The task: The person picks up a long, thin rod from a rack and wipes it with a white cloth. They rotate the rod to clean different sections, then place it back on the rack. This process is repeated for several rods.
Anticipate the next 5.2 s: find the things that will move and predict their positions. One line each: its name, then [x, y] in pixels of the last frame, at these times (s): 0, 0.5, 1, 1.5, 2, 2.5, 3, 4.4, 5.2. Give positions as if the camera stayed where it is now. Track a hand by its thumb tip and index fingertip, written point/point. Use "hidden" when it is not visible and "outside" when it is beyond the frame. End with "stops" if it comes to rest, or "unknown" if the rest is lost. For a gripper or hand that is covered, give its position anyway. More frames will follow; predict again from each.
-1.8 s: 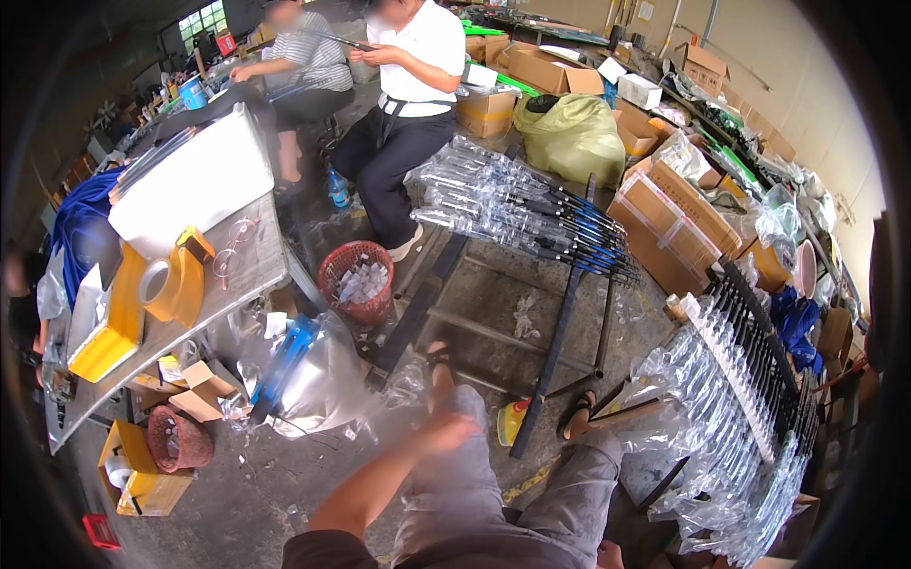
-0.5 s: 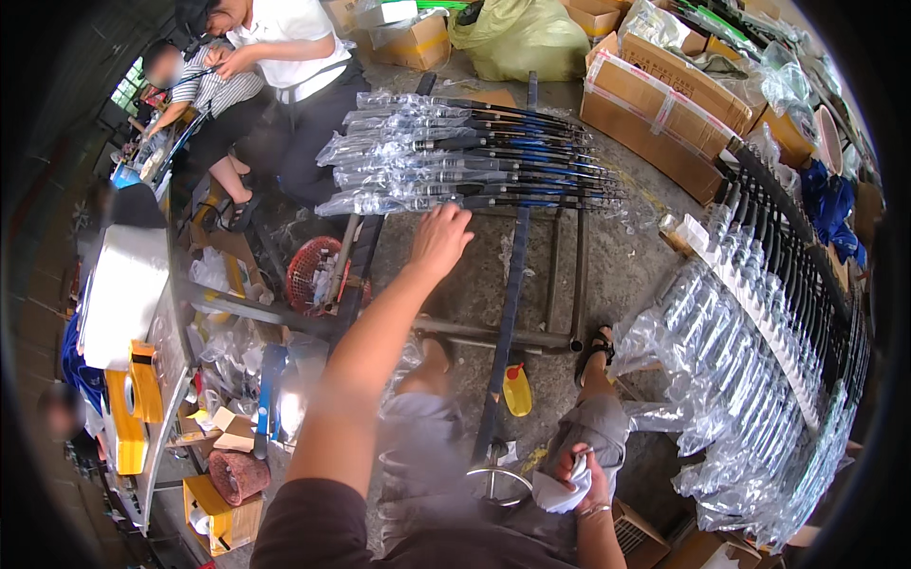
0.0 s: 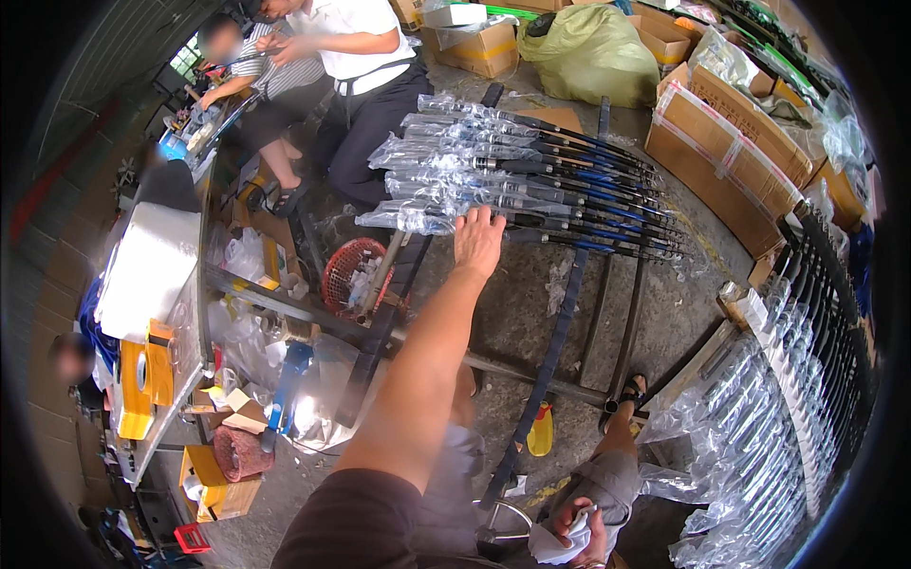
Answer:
black and blue fishing rod: [520, 233] [519, 222] [406, 219] [286, 348] [349, 373] [394, 404] [351, 402] [401, 411] [405, 412]
white cloth: [561, 539] [568, 532] [576, 506] [579, 489] [581, 497] stops
left hand: [496, 234]/[499, 224] [475, 245]/[476, 226] [341, 407]/[319, 361] [259, 524]/[310, 520] [320, 515]/[344, 511] [344, 516]/[376, 495] [350, 518]/[353, 508] [402, 516]/[392, 512] [409, 520]/[401, 511]
right hand: [593, 508]/[582, 505] [611, 500]/[587, 490] [614, 474]/[593, 469] [613, 460]/[595, 456] [611, 464]/[592, 462] [609, 464]/[589, 462] [607, 468]/[587, 463] [603, 479]/[582, 480] [593, 483]/[586, 473]

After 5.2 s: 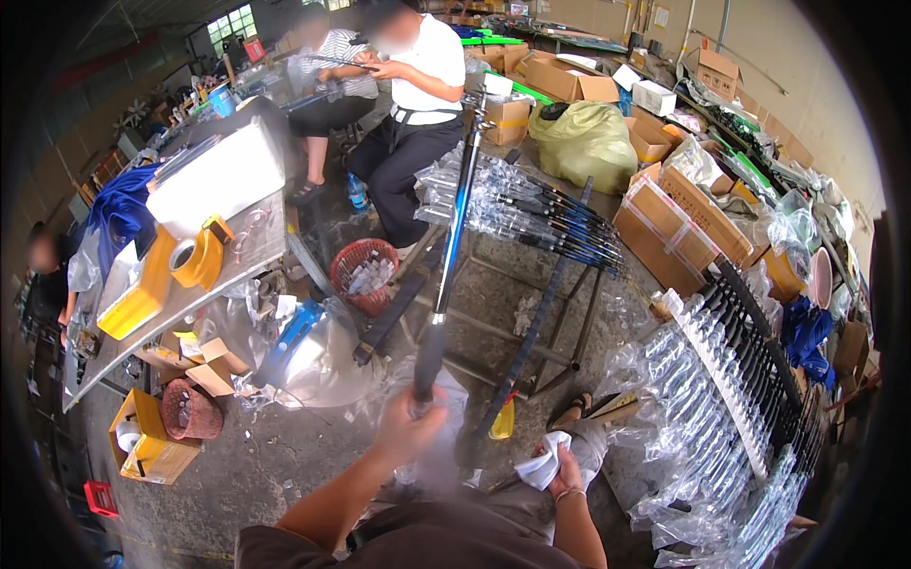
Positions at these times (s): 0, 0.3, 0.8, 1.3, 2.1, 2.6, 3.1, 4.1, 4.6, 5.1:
black and blue fishing rod: [433, 341] [415, 345] [472, 295] [523, 281] [565, 320] [574, 322] [568, 330] [576, 314] [580, 331] [604, 313]
white cloth: [542, 462] [543, 461] [560, 429] [597, 367] [566, 324] [520, 377] [593, 329] [544, 377] [618, 330] [562, 368]
left hand: [442, 410]/[437, 401] [428, 423]/[428, 407] [465, 389]/[462, 379] [483, 365]/[492, 368] [508, 397]/[498, 379] [502, 394]/[495, 368] [509, 398]/[507, 368] [494, 382]/[524, 420] [492, 389]/[525, 431] [528, 392]/[538, 402]
right hand: [558, 445]/[549, 440] [552, 444]/[545, 439] [586, 407]/[590, 396] [593, 361]/[589, 336] [572, 352]/[559, 314] [547, 383]/[532, 354] [590, 355]/[581, 318] [562, 372]/[555, 350] [587, 342]/[597, 319] [570, 380]/[566, 349]

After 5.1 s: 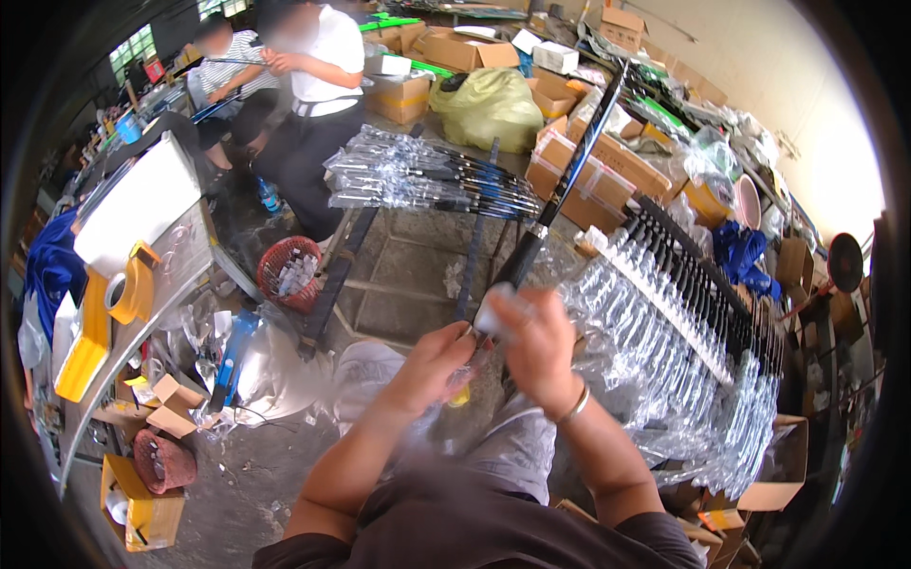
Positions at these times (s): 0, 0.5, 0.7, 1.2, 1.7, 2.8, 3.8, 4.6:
black and blue fishing rod: [525, 252] [529, 258] [530, 257] [518, 272] [546, 261] [519, 251] [492, 247] [472, 240]
white cloth: [497, 309] [506, 294] [491, 306] [546, 261] [483, 308] [515, 274] [487, 299] [525, 272]
left hand: [470, 341]/[483, 349] [468, 344]/[456, 317] [462, 341]/[452, 307] [447, 336]/[444, 298] [448, 334]/[452, 293] [466, 337]/[473, 335] [467, 367]/[463, 366] [463, 350]/[455, 353]
right hand: [507, 320]/[496, 289] [526, 300]/[513, 270] [512, 319]/[496, 291] [538, 286]/[528, 252] [511, 310]/[499, 286] [534, 285]/[521, 252] [491, 296]/[485, 273] [531, 253]/[517, 239]

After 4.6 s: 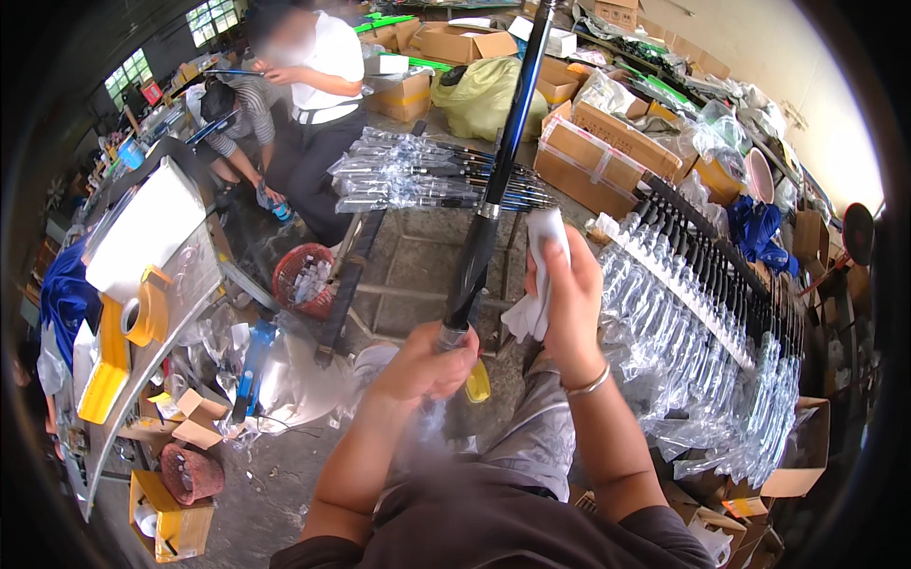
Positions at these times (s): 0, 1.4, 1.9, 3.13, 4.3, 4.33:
black and blue fishing rod: [481, 239] [489, 235] [441, 300] [494, 267] [497, 257] [496, 257]
white cloth: [538, 270] [538, 321] [518, 331] [506, 258] [474, 314] [487, 291]
left hand: [476, 352]/[469, 355] [469, 334]/[478, 316] [443, 386]/[439, 367] [463, 360]/[446, 342] [454, 360]/[452, 341] [453, 361]/[452, 343]
right hand: [543, 250]/[528, 235] [557, 273]/[523, 277] [550, 274]/[502, 277] [509, 276]/[499, 248] [489, 325]/[475, 299] [495, 313]/[482, 285]

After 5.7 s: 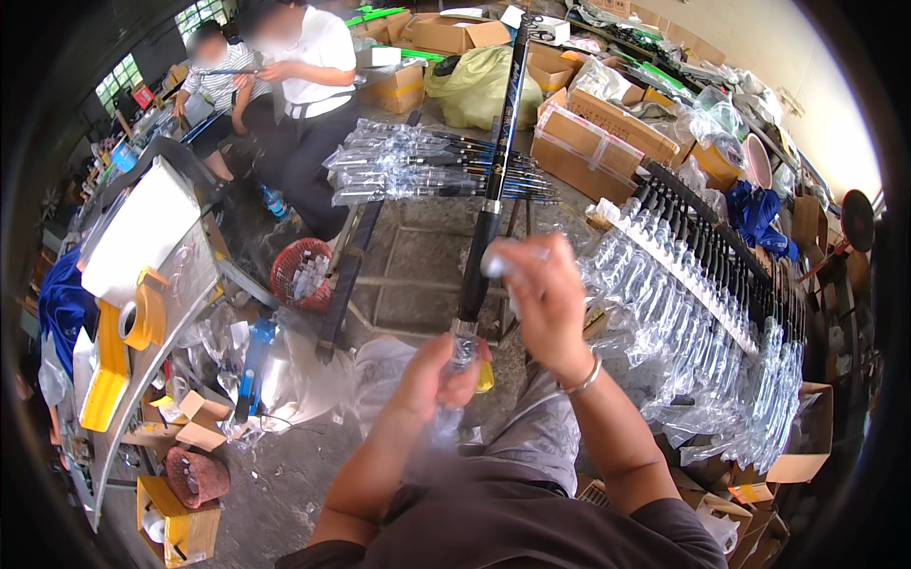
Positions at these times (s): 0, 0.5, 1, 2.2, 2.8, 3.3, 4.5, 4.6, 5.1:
black and blue fishing rod: [485, 233] [484, 245] [499, 255] [506, 265] [519, 272] [517, 267] [503, 230] stops
white cloth: [501, 265] [522, 229] [513, 241] [549, 214] [552, 254] [552, 237] [476, 306] [476, 293] [503, 235]
left hand: [441, 331]/[484, 360] [441, 333]/[479, 361] [454, 350]/[476, 365] [457, 354]/[442, 336] [449, 357]/[487, 392] [458, 352]/[485, 377] [473, 339]/[467, 335] [474, 341]/[472, 338] [473, 340]/[461, 330]
right hand: [505, 272]/[497, 247] [518, 245]/[514, 216] [517, 256]/[502, 236] [554, 228]/[549, 208] [556, 236]/[549, 219] [555, 226]/[553, 203] [486, 330]/[471, 302] [495, 306]/[482, 278] [514, 255]/[508, 230]

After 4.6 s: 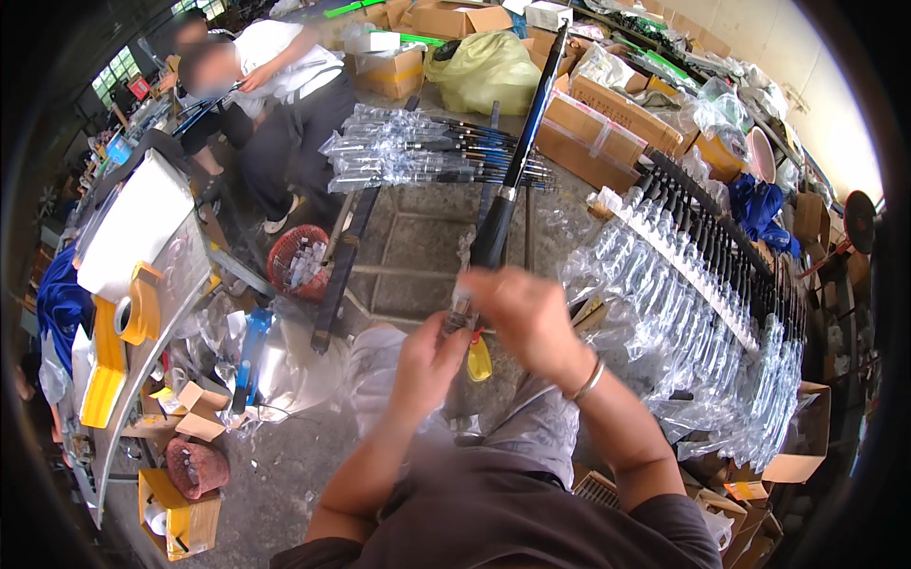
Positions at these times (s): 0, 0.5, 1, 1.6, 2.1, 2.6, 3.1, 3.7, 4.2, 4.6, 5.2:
black and blue fishing rod: [498, 219] [493, 220] [504, 226] [500, 220] [484, 220] [478, 228] [476, 230] [483, 215] [475, 206] [347, 190] [344, 198]
white cloth: [467, 287] [494, 226] [513, 209] [475, 292] [469, 301] [467, 300] [514, 265] [504, 264] [476, 272] [535, 352] [549, 385]
left hand: [466, 335]/[464, 331] [465, 334]/[453, 323] [464, 331]/[449, 312] [469, 340]/[466, 328] [479, 349]/[477, 348] [456, 355]/[467, 358] [451, 353]/[469, 357] [472, 339]/[472, 332] [465, 316]/[460, 313] [389, 286]/[383, 286] [389, 291]/[388, 288]
right hand: [487, 299]/[472, 272] [506, 248]/[499, 222] [516, 235]/[511, 206] [484, 311]/[464, 288] [488, 316]/[469, 296] [488, 309]/[468, 292] [520, 261]/[507, 241] [513, 264]/[500, 264] [474, 276]/[469, 291] [535, 317]/[529, 333] [554, 348]/[544, 359]

